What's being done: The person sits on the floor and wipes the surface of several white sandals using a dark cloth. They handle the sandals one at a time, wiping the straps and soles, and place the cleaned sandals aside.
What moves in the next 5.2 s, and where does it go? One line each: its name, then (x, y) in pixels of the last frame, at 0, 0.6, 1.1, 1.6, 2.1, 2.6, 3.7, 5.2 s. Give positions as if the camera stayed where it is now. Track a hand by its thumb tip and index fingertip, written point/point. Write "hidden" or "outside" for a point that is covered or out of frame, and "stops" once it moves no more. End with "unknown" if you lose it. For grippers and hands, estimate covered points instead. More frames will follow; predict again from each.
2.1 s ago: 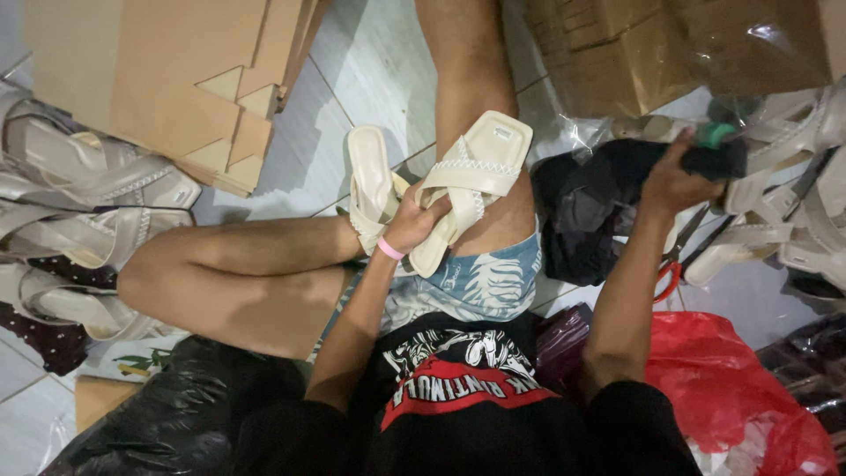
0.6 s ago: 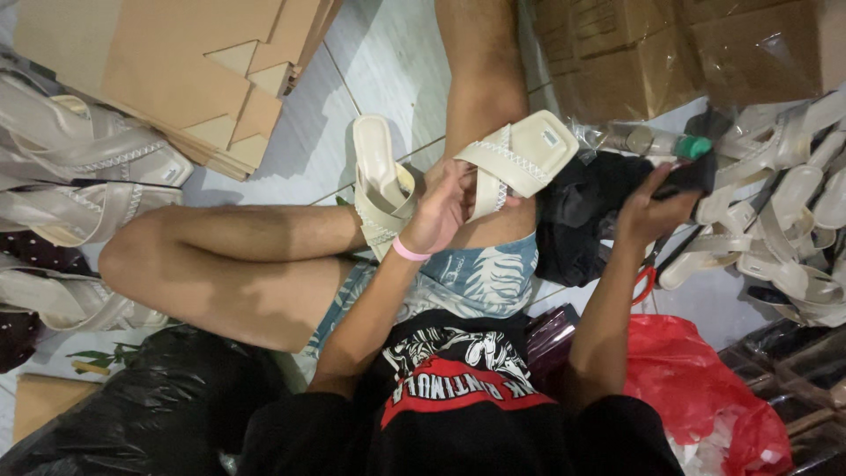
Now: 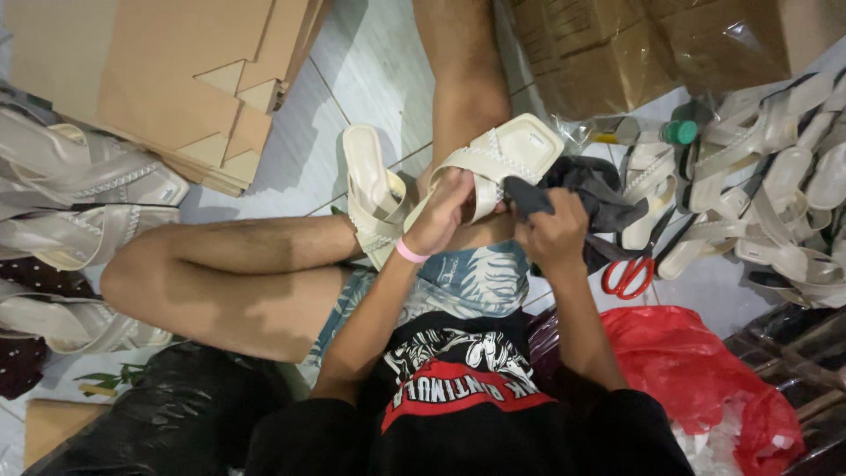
white cross-strap sandal: (486, 169) (490, 168) (493, 167) (485, 163) (470, 142) (441, 133) (481, 180) (477, 189)
left hand: (471, 173)/(496, 170) (454, 168)/(489, 164) (444, 160)/(491, 161) (418, 147)/(486, 156) (379, 132)/(460, 128) (353, 138)/(435, 121) (471, 255)/(489, 162) (428, 248)/(481, 188)
right hand: (520, 206)/(536, 217) (528, 208)/(538, 215) (545, 211)/(557, 225) (504, 204)/(518, 205) (481, 218)/(490, 213) (466, 231)/(475, 229) (507, 241)/(518, 223) (490, 233)/(522, 218)

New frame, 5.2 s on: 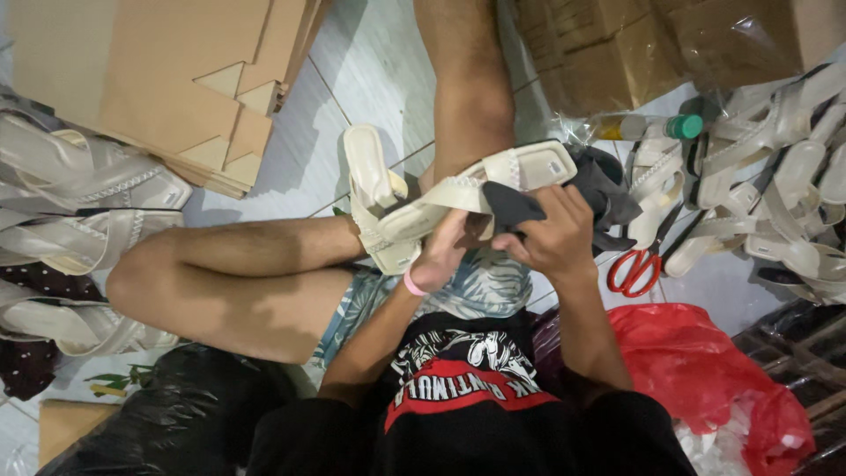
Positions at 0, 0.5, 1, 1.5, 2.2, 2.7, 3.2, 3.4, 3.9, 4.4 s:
white cross-strap sandal: (478, 188) (471, 186) (469, 191) (464, 195) (493, 167) (502, 164) (509, 167) (514, 167) (516, 157) (510, 153)
dark cloth: (588, 196) (579, 182) (580, 203) (600, 201) (579, 195) (569, 201) (578, 200) (577, 205) (584, 202) (580, 199)
left hand: (429, 250)/(483, 187) (451, 203)/(472, 168) (485, 217)/(484, 180) (481, 222)/(475, 185) (456, 230)/(425, 194) (453, 231)/(442, 201) (468, 233)/(446, 200) (458, 237)/(445, 205) (495, 229)/(450, 203) (486, 226)/(447, 204)
right hand: (492, 233)/(525, 217) (553, 194)/(559, 188) (528, 178)/(539, 170) (525, 180)/(528, 171) (535, 236)/(538, 231) (472, 233)/(479, 228) (502, 222)/(508, 218) (482, 240)/(487, 236) (531, 238)/(534, 236) (495, 237)/(501, 234)

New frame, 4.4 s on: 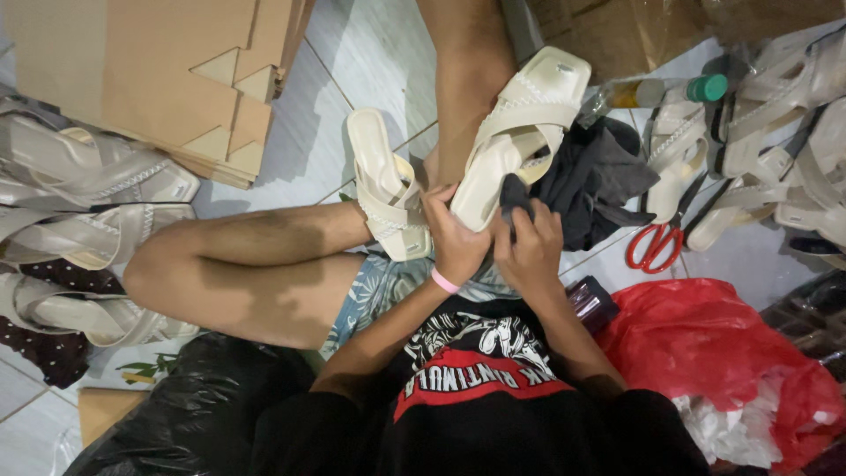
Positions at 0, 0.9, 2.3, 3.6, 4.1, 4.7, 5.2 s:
white cross-strap sandal: (386, 184) (358, 185) (468, 202) (476, 215) (477, 217) (497, 218) (493, 214)
dark cloth: (595, 182) (574, 171) (588, 177) (602, 172) (605, 184) (609, 196) (608, 190)
left hand: (495, 212)/(454, 190) (432, 233)/(351, 205) (453, 249)/(481, 189) (457, 252)/(492, 200) stops
right hand: (504, 224)/(510, 220) (523, 216)/(533, 206) (522, 249)/(527, 243) (559, 225)/(568, 230) (548, 243)/(554, 240) (549, 258)/(559, 269) (557, 239)/(559, 257)

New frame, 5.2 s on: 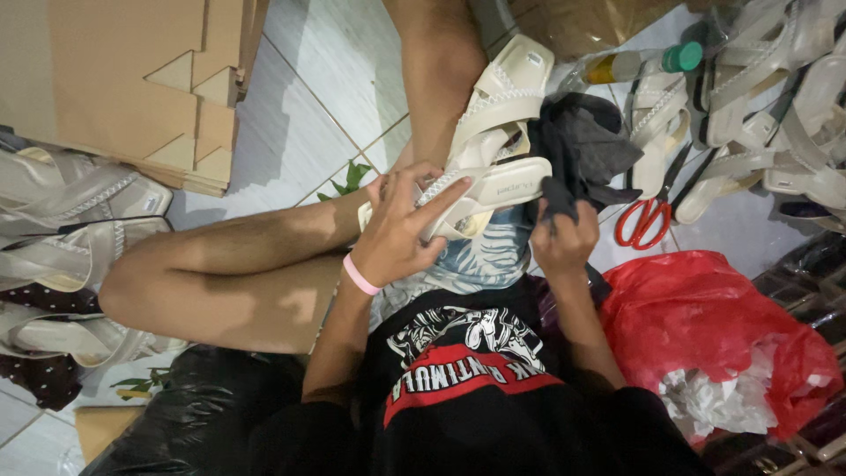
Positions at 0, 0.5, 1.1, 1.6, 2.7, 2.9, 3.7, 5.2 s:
white cross-strap sandal: (463, 193) (459, 191) (437, 172) (412, 167) (410, 95) (414, 106) (435, 105) (421, 93)
dark cloth: (583, 153) (578, 144) (564, 143) (555, 145) (563, 174) (566, 172) (567, 176) (575, 178)
left hand: (442, 239)/(467, 182) (437, 235)/(447, 174) (420, 214)/(352, 160) (415, 215)/(394, 177) (378, 164)/(381, 157) (381, 166)/(387, 163) (406, 169)/(366, 153) (404, 138)/(369, 116)
right hand: (538, 209)/(542, 226) (537, 189)/(544, 190) (529, 183)/(533, 173) (512, 186)/(517, 174) (433, 183)/(449, 174) (429, 179)/(442, 171) (427, 170)/(443, 167) (437, 160)/(458, 155)

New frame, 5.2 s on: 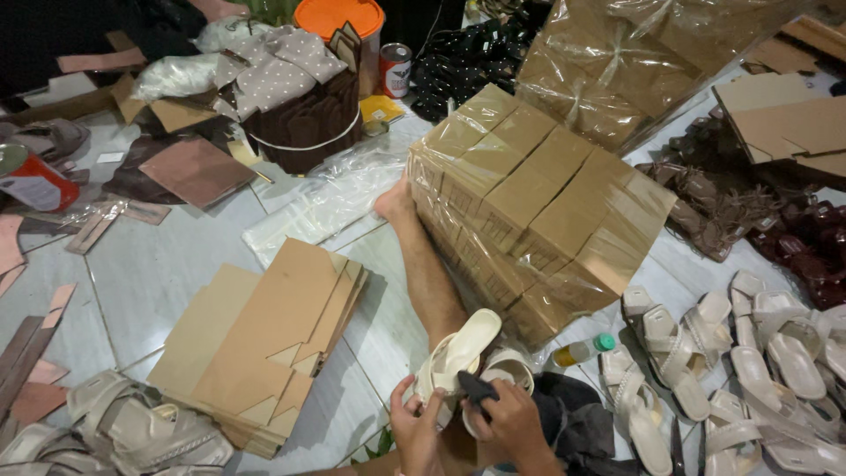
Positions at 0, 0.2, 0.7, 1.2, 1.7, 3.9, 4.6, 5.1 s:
white cross-strap sandal: (452, 360) (444, 354) (445, 356) (452, 368) (415, 410) hidden hidden hidden
dark cloth: (571, 423) (568, 421) (579, 425) (573, 413) (571, 401) (574, 463) (600, 461) (602, 446)
left hand: (440, 390)/(415, 374) (438, 386)/(410, 368) (430, 387)/(400, 377) (436, 416)/(402, 388) (422, 454)/(388, 418) unknown
right hand: (465, 406)/(480, 402) (460, 410)/(477, 405) (479, 430)/(493, 401) (496, 453)/(502, 443) (571, 366)/(571, 359) outside outside outside

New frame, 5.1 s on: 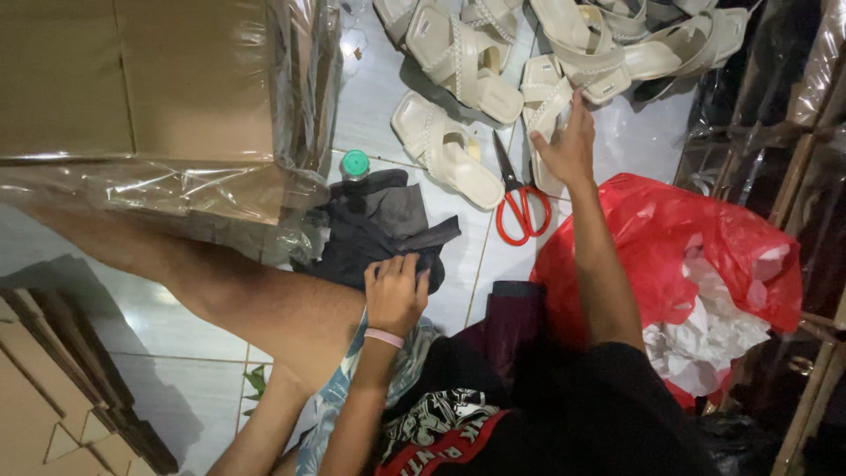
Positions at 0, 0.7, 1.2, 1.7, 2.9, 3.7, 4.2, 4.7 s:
dark cloth: (377, 231) (375, 233) (371, 233) (369, 243) outside outside (451, 345) (443, 287)
white cross-strap sandal: (579, 50) (603, 68) (545, 152) (537, 157) outside outside stops
white cross-strap sandal: (545, 116) (545, 116) (545, 116) (530, 94) (100, 475) outside stops
left hand: (425, 274)/(416, 259) (420, 273)/(411, 257) (420, 270)/(410, 254) (415, 284)/(407, 268) outside outside outside (270, 365)/(270, 349)
right hand: (534, 136)/(579, 91) (625, 114)/(631, 77) (559, 178)/(566, 150) (533, 130)/(539, 124) (190, 423)/(157, 417) (437, 368)/(428, 330) (443, 247)/(443, 225) (443, 234)/(438, 210)

